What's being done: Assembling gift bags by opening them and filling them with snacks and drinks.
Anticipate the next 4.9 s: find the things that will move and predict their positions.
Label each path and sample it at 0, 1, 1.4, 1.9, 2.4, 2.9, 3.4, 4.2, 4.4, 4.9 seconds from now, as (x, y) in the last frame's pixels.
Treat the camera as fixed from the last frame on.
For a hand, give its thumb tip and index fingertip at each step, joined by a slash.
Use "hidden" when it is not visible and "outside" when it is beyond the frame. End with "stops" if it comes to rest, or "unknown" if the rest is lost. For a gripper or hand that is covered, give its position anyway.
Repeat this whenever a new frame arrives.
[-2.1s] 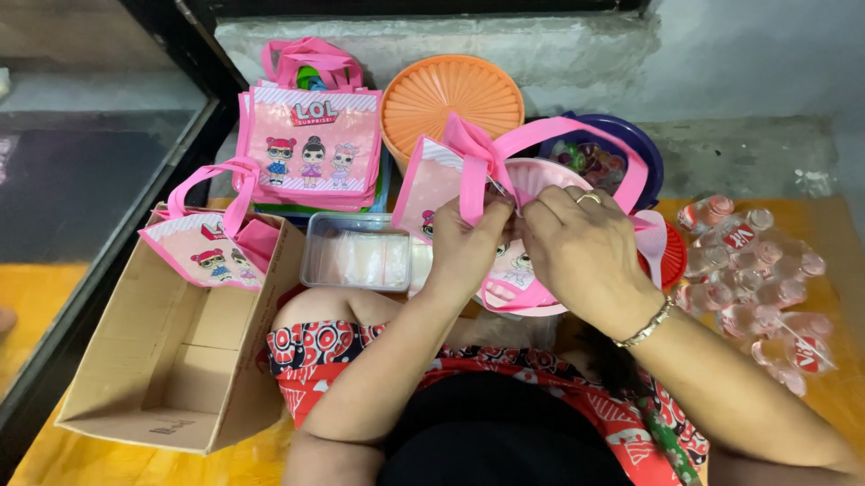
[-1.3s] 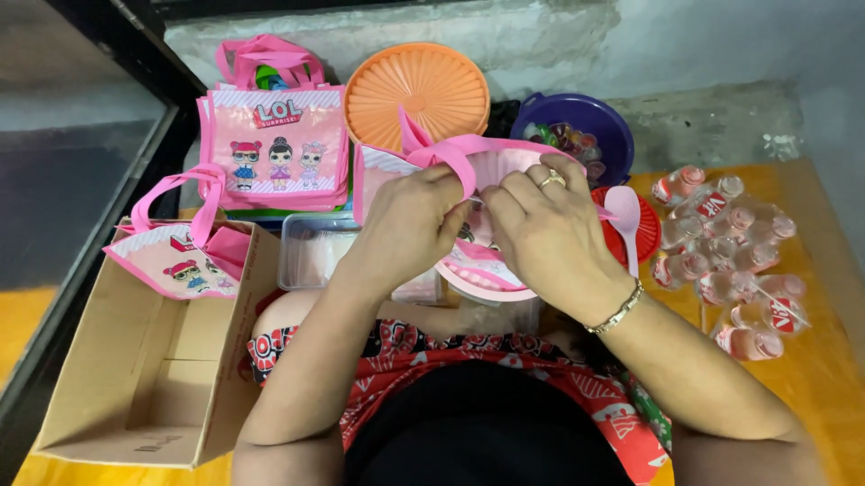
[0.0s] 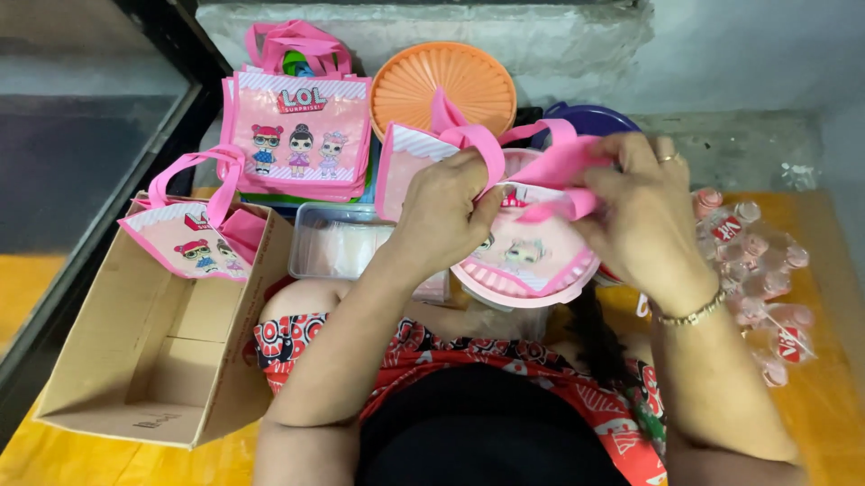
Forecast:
pink LOL Surprise gift bag: (503, 216) (497, 220) (493, 213) (506, 201) (521, 188) (528, 195) (533, 197) (532, 207) (530, 207) (538, 178)
left hand: (500, 191)/(509, 171) (414, 236)/(371, 164) (437, 193)/(402, 174) (431, 189)/(422, 186) (429, 185)/(412, 183) (449, 273)/(434, 181) (434, 245)/(432, 252) (444, 240)/(447, 238) (450, 243)/(401, 185) (468, 176)/(462, 183)
right hand: (557, 220)/(563, 189) (614, 202)/(603, 188) (614, 205)/(617, 165) (589, 187)/(597, 156) (594, 158)/(600, 137) (621, 174)/(629, 158) (622, 182)/(634, 162) (621, 189)/(631, 172) (622, 187)/(629, 166) (640, 161)/(652, 145)

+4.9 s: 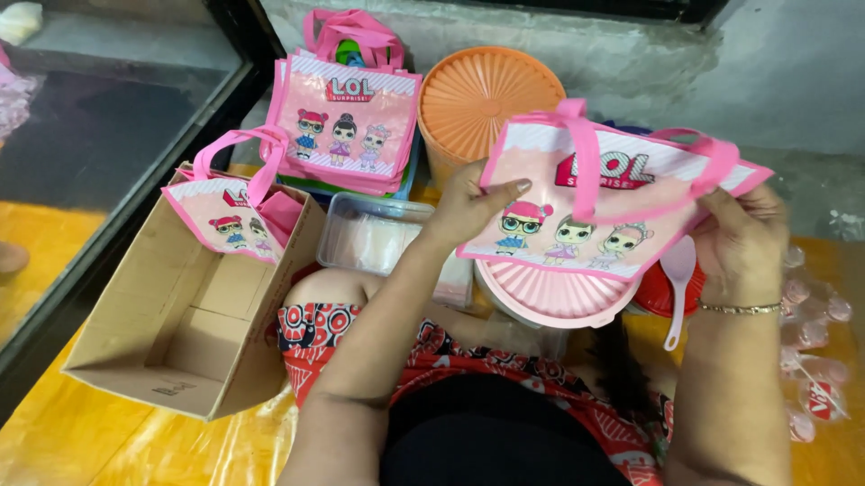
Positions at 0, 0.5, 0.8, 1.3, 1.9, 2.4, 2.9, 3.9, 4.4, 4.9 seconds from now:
pink LOL Surprise gift bag: (595, 196) (576, 227) (582, 232) (583, 238) (578, 233) (582, 235) (578, 239) (594, 241) (600, 241) (601, 239)
left hand: (525, 186)/(517, 191) (549, 182)/(542, 171) (604, 156)/(585, 140) (591, 151)/(586, 159) (578, 160)/(549, 167) (609, 134)/(602, 121) (564, 158)/(553, 158) (658, 146)/(613, 171) (650, 129)/(643, 149) (682, 69)/(645, 101)
right hand: (703, 190)/(720, 176) (687, 210)/(685, 181) (715, 171)/(718, 139) (701, 207)/(669, 171) (698, 185)/(676, 160) (764, 158)/(753, 144) (715, 178)/(700, 177) (717, 176)/(723, 133) (750, 80)/(747, 72) (670, 221)/(653, 178)

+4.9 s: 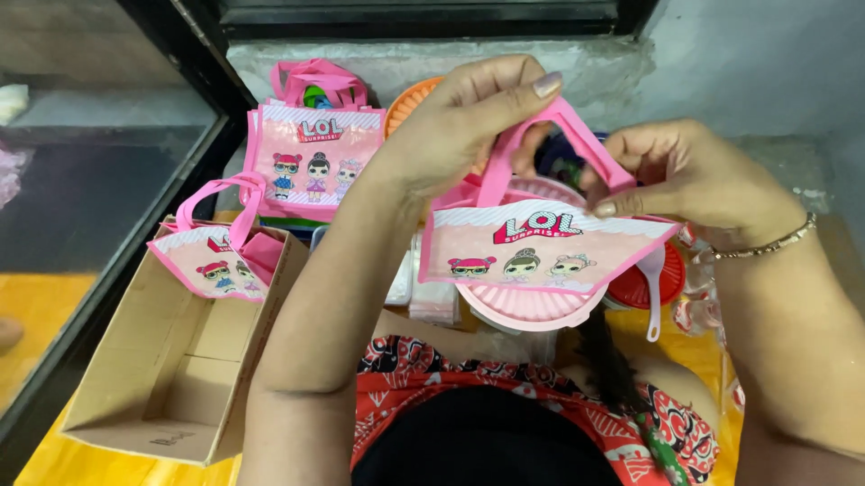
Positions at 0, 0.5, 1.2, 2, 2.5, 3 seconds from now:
pink LOL Surprise gift bag: (532, 244) (528, 254) (533, 247) (525, 247) (528, 237) (525, 224)
left hand: (554, 96)/(534, 123) (538, 157)/(516, 170) (549, 147)/(522, 169) (510, 171)/(510, 162) (470, 206)/(458, 175) (462, 201)/(453, 198)
right hand: (599, 221)/(579, 184) (645, 193)/(629, 208) (658, 182)/(663, 208) (690, 135)/(672, 156) (647, 220)/(645, 125) (616, 210)/(617, 191)

